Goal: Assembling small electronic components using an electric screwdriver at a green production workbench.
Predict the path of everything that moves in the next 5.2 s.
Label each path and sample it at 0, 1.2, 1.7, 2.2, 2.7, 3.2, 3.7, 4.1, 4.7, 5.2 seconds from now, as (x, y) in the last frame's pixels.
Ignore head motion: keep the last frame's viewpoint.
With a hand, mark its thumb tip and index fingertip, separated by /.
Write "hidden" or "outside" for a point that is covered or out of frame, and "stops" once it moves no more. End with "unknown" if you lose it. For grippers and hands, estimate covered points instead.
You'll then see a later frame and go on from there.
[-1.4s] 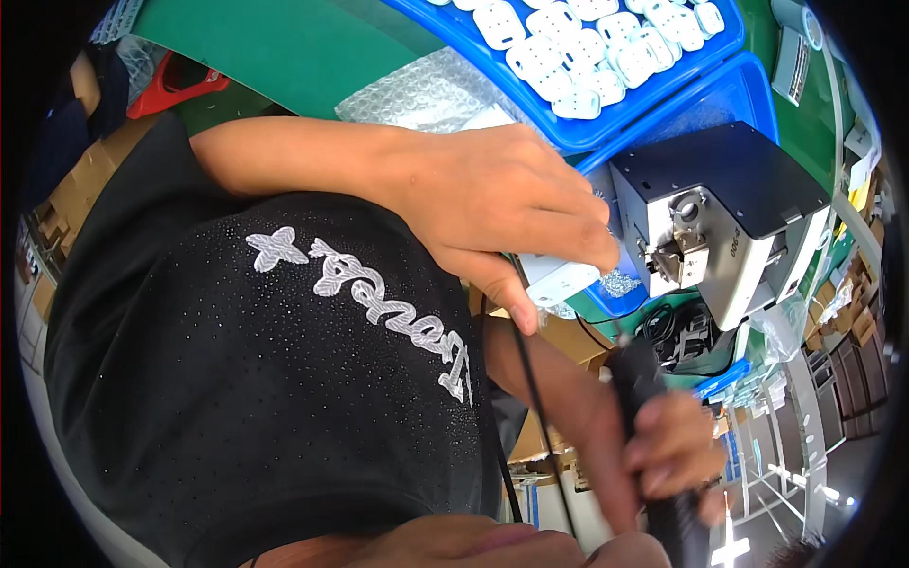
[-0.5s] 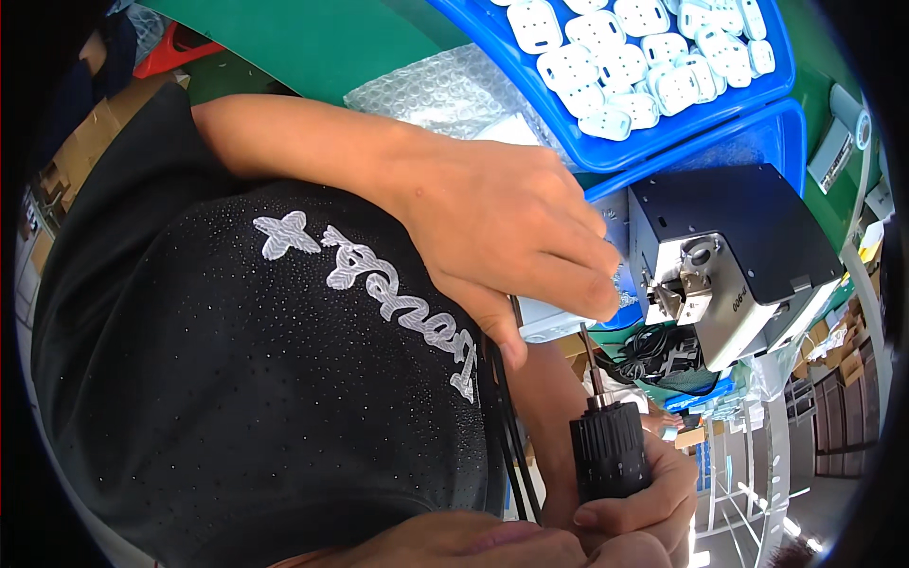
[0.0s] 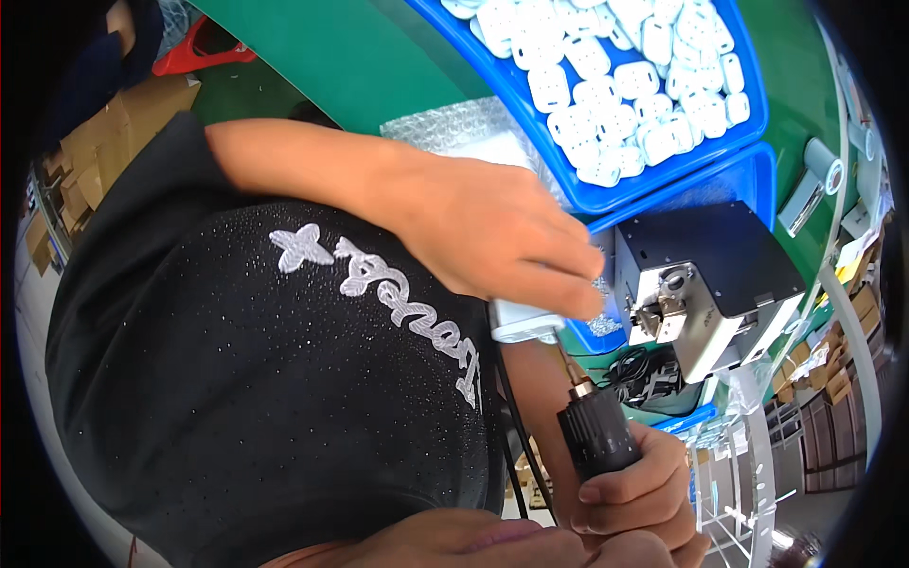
black electric screwdriver: (602, 447) (672, 105) (653, 263) (618, 409) (635, 480) (589, 459) (576, 458) (670, 471) (680, 453) (601, 471)
light blue handheld fan body: (514, 270) outside stops
light blue handheld fan body: hidden hidden (395, 44) (532, 288) (537, 276) (530, 248) (534, 252) stops
light blue plastic end cap: hidden hidden (565, 237) (547, 318) (548, 322) (564, 326) (578, 330) (551, 340) stops
right hand: outside (579, 71)/(660, 44) (601, 240)/(679, 146) (591, 453)/(668, 374) (602, 561)/(690, 494) outside outside/(587, 550) (636, 543)/(714, 470) (634, 540)/(718, 452) outside

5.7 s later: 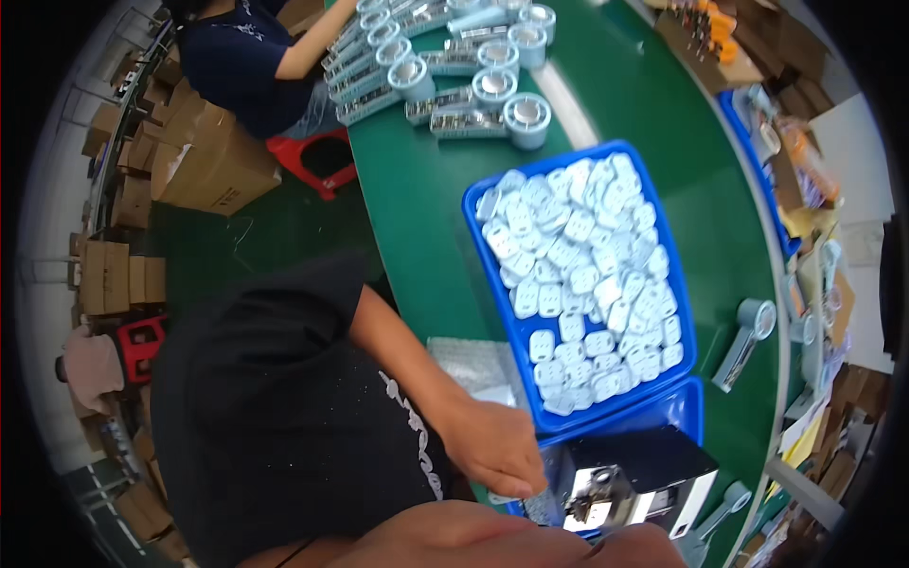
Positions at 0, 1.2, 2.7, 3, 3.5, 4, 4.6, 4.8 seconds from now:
black electric screwdriver: hidden outside (533, 558) (590, 554) (585, 309) (627, 371) (583, 413) (557, 426)
light blue handheld fan body: (497, 433) (496, 452) (491, 451) (606, 347) (707, 200) stops
light blue handheld fan body: (490, 122) (490, 122) (490, 122) (490, 122) (490, 122) (476, 113) (365, 215) (416, 324)
light blue plastic end cap: hidden hidden hidden hidden hidden hidden (543, 404) (505, 425)
left hand: (519, 498)/(512, 483) (512, 487)/(513, 476) (462, 503)/(518, 480) (589, 341)/(639, 351) (694, 195)/(725, 198) (472, 141)/(488, 116) (459, 227)/(442, 191) (479, 383)/(469, 313)
right hand: outside outside outside outside/(647, 536) (562, 320)/(617, 301) (584, 339)/(647, 329) (544, 394)/(605, 361) (506, 424)/(569, 371)

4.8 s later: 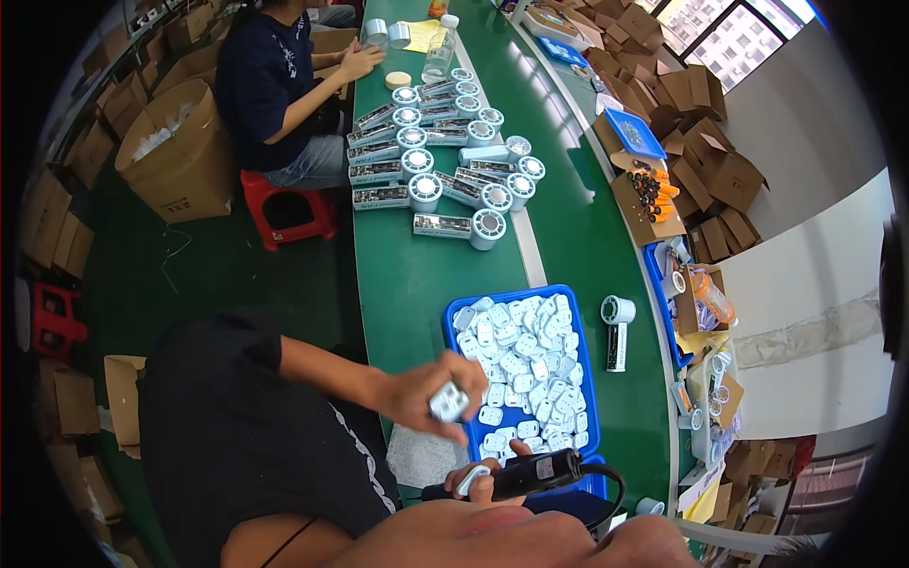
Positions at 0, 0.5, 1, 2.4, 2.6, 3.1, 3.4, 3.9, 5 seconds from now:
black electric screwdriver: (511, 479) (492, 505) (503, 504) (466, 509) (463, 489) (470, 469) (474, 460) (473, 459) (481, 462)
light blue handheld fan body: (443, 400) (450, 486) (453, 491) (431, 485) (431, 467) (438, 453) (446, 443) (444, 438) (463, 445)
light blue plastic end cap: (472, 480) (455, 494) (460, 498) (471, 470) (464, 454) (456, 446) (455, 442) (453, 444) (461, 449)
left hand: (459, 447)/(463, 397) (429, 517)/(477, 489) (440, 519)/(495, 493) (478, 451)/(505, 477) (467, 433)/(493, 460) (459, 431)/(481, 463) (462, 424)/(481, 470) (457, 430)/(474, 467) (465, 435)/(482, 475)
right hand: (483, 475)/(513, 444) (457, 489)/(496, 488) (484, 495)/(495, 498) outside outside outside outside outside outside/(495, 567)

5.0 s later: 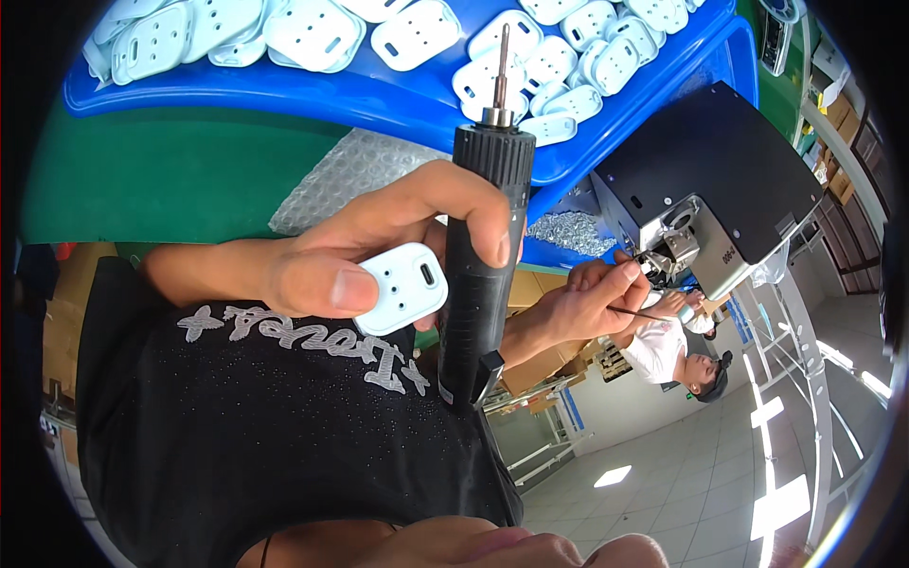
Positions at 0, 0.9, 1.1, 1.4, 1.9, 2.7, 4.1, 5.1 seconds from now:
black electric screwdriver: (480, 263) (490, 258) (489, 261) (491, 263) (490, 302) (611, 397) (629, 444) (611, 448)
light blue handheld fan body: (391, 305) (396, 303) (403, 307) (420, 312) (466, 379) (530, 407) (525, 308) (522, 306)
light blue plastic end cap: (399, 288) (404, 266) (403, 268) (402, 269) (406, 275) (537, 403) (556, 339) (557, 349)
thin black tweezers: (632, 291) (627, 298) (624, 291) (625, 291) (666, 294) hidden hidden hidden
left hand: (362, 297)/(509, 239) (358, 261)/(505, 208) (340, 263)/(493, 206) (316, 260)/(487, 203) (347, 271)/(495, 206) (542, 435)/(602, 324) (517, 387)/(574, 311) (524, 394)/(576, 316)
right hand: (638, 265)/(618, 259) (629, 281)/(612, 272) (628, 267)/(607, 261) (622, 264)/(612, 256) (669, 289)/(662, 279) (591, 438)/(659, 407) (637, 542)/(679, 518) (660, 530)/(632, 516)

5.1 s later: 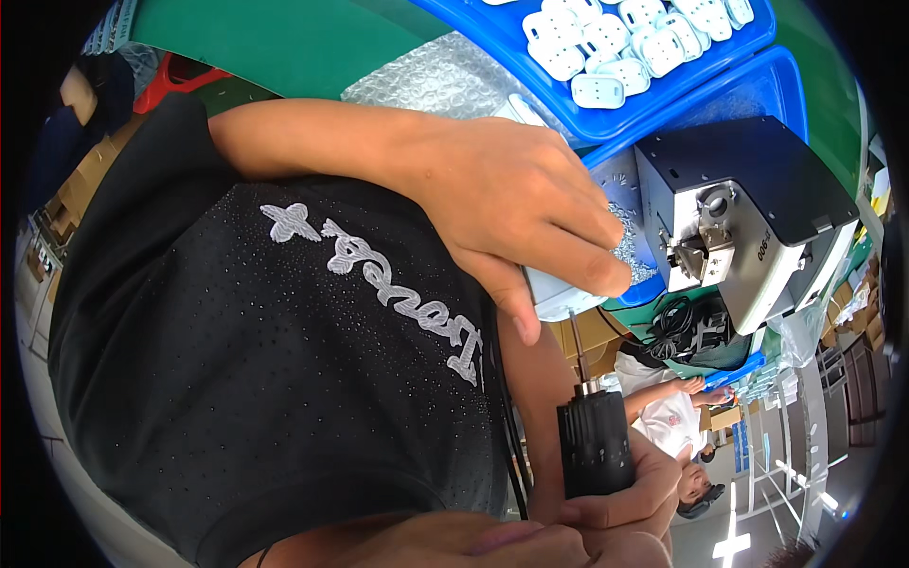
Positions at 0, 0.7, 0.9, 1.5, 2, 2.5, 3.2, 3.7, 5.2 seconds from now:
black electric screwdriver: (596, 461) (692, 466) (736, 416) (575, 458) (584, 450) (598, 342) (609, 12) (680, 67) (606, 479)
light blue handheld fan body: (547, 256) (549, 247) (546, 247) (552, 241) (513, 225) (579, 46) hidden hidden hidden
light blue plastic end cap: (571, 304) (570, 299) (570, 296) (578, 293) (543, 295) hidden hidden hidden hidden
left hand: (517, 344)/(600, 277) (512, 339)/(599, 271) (511, 338)/(603, 272) (516, 332)/(612, 275) (494, 316)/(580, 278) unknown
right hand: outside/(593, 563) outside/(736, 522) (715, 512)/(797, 405) outside (591, 529)/(625, 522) (593, 281)/(660, 326) (577, 54)/(634, 13) (600, 55)/(688, 46) outside

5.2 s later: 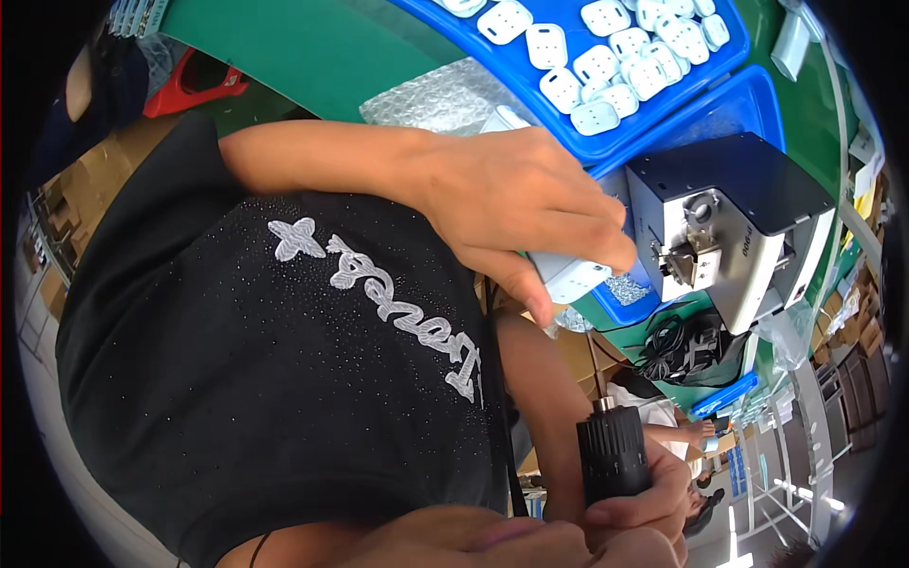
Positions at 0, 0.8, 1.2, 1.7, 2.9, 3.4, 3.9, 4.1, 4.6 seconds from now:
black electric screwdriver: (615, 469) (675, 446) (609, 456) (597, 449) hidden hidden hidden (687, 441) (562, 18)
light blue handheld fan body: (551, 241) (550, 242) (549, 242) (544, 243) (548, 240) (547, 241) (524, 232) (629, 22) hidden
light blue plastic end cap: (578, 281) (577, 286) (579, 287) (579, 291) (580, 292) (579, 298) (570, 301) hidden hidden
left hand: (530, 330)/(602, 261) (528, 336)/(604, 263) (528, 340)/(606, 261) (525, 342)/(602, 265) (530, 346)/(601, 267) (528, 350)/(602, 273) (511, 355)/(595, 282) (627, 204)/(716, 150) unknown
right hand: outside outside/(711, 517) outside outside/(597, 561) unknown

